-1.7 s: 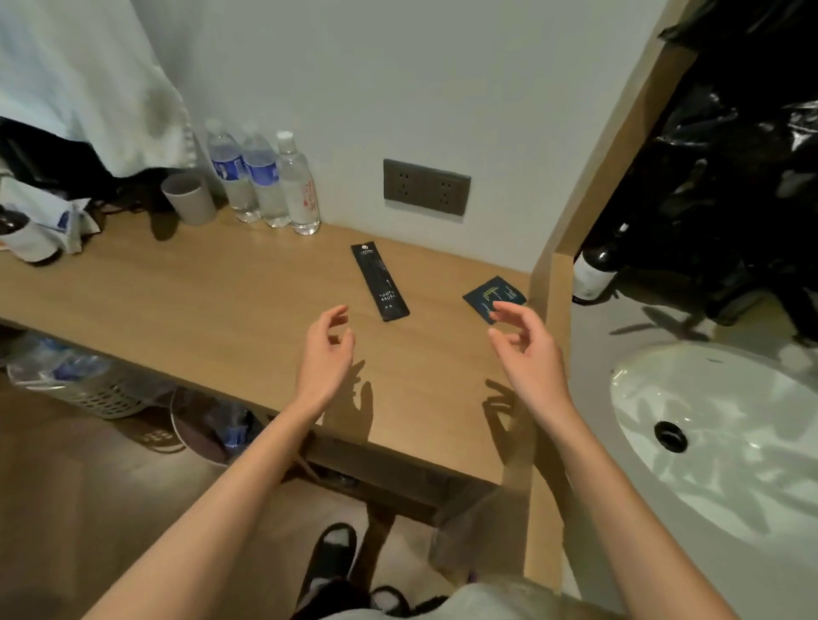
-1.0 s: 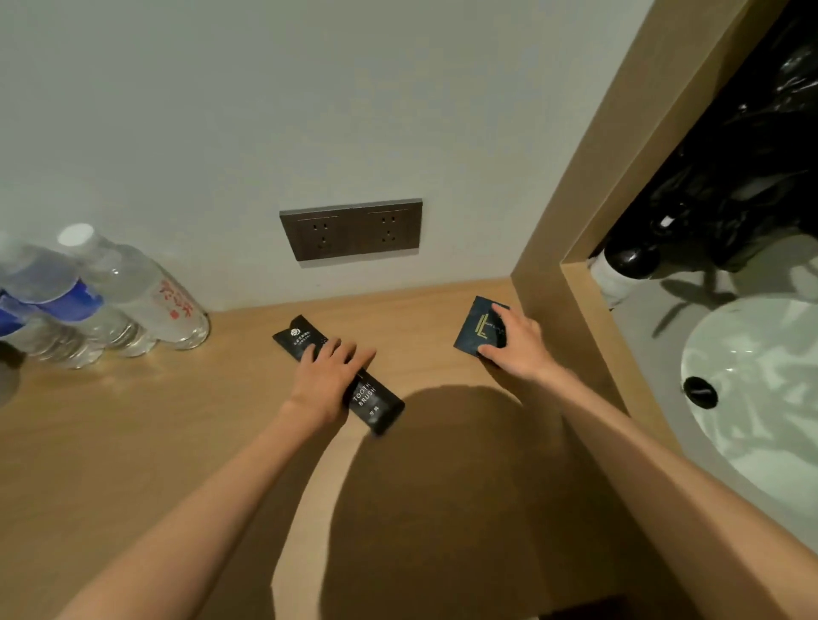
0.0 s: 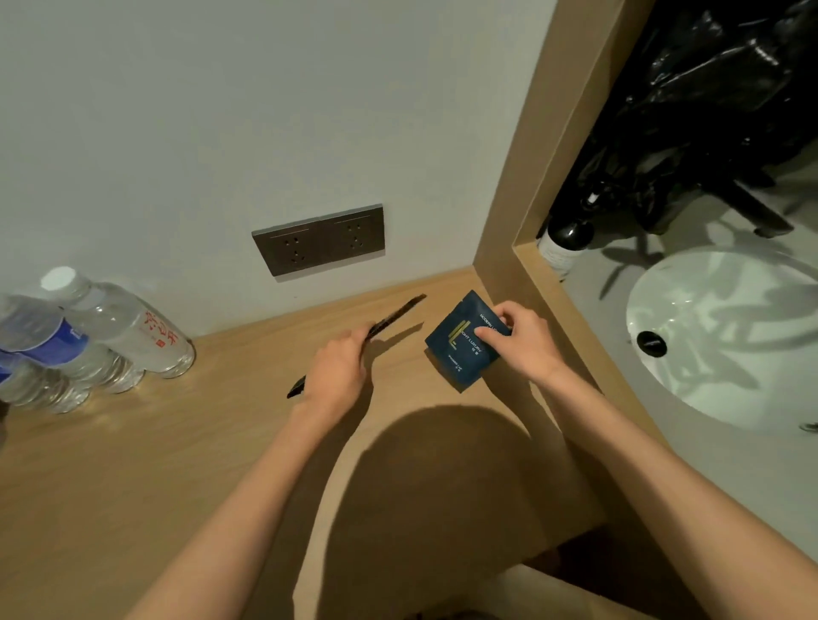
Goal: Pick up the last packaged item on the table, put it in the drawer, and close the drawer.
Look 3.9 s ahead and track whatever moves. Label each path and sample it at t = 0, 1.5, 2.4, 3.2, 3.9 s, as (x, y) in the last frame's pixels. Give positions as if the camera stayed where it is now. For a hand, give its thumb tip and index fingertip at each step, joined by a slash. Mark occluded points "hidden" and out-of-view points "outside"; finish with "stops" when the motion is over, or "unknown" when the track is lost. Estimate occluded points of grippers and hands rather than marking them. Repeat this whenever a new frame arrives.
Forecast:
black toothbrush packet: (362, 340) outside outside outside outside
dark blue square sachet: (467, 340) outside outside outside outside
left hand: (362, 348)/(375, 322) outside outside outside outside
right hand: (478, 325)/(483, 324) outside outside outside outside

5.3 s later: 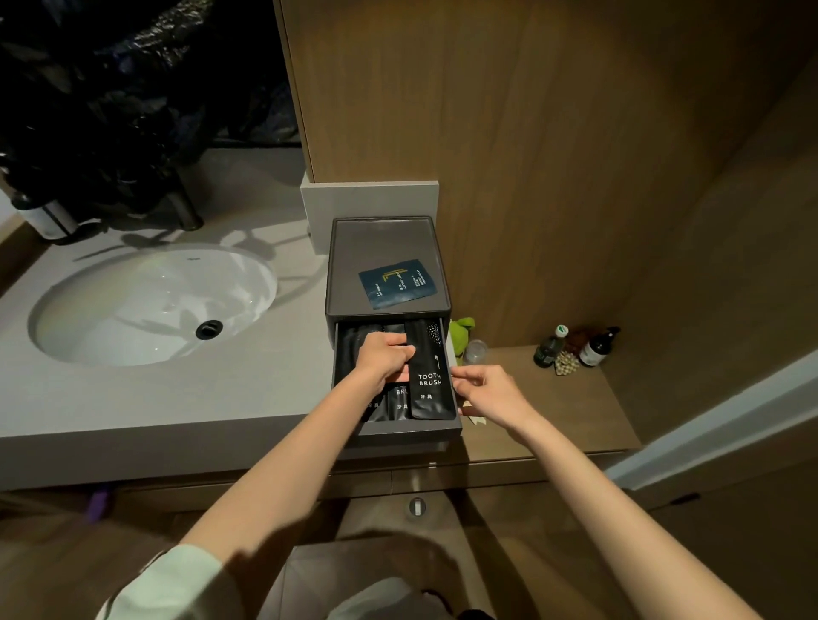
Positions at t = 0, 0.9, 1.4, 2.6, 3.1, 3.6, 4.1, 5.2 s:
black toothbrush packet: (428, 368) (417, 367) (408, 367) (404, 345) stops
dark blue square sachet: (396, 283) (396, 283) (396, 283) (400, 281) (401, 271) (394, 314) (401, 354) (418, 382)
left hand: (412, 352)/(407, 341) (408, 380)/(403, 338) (392, 347)/(394, 320) (392, 286)/(390, 258) (387, 280)/(393, 249) (373, 321)/(337, 276) (379, 357)/(385, 349) (405, 388)/(389, 371)
right hand: (457, 380)/(450, 368) (414, 398)/(413, 353) (421, 352)/(419, 324) (441, 311)/(428, 298) (426, 265)/(423, 269) (426, 309)/(430, 311) (421, 327)/(416, 316) (448, 383)/(441, 349)

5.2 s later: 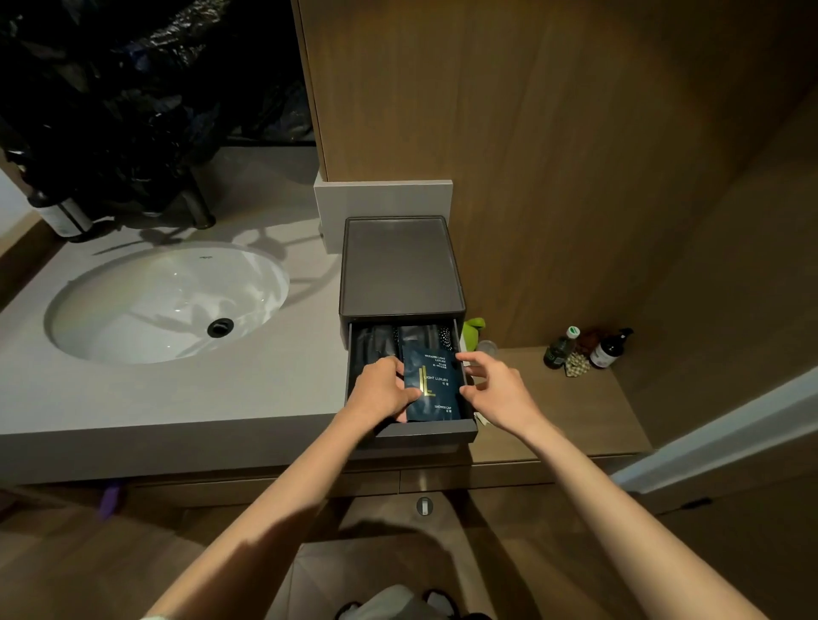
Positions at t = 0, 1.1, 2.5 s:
dark grey amenity box drawer: (409, 384) (407, 380) (402, 333)
left hand: (419, 390)/(403, 372) (378, 439)/(376, 415) (357, 312)/(372, 286)
right hand: (463, 386)/(456, 351) (437, 429)/(431, 408) (444, 315)/(429, 291)

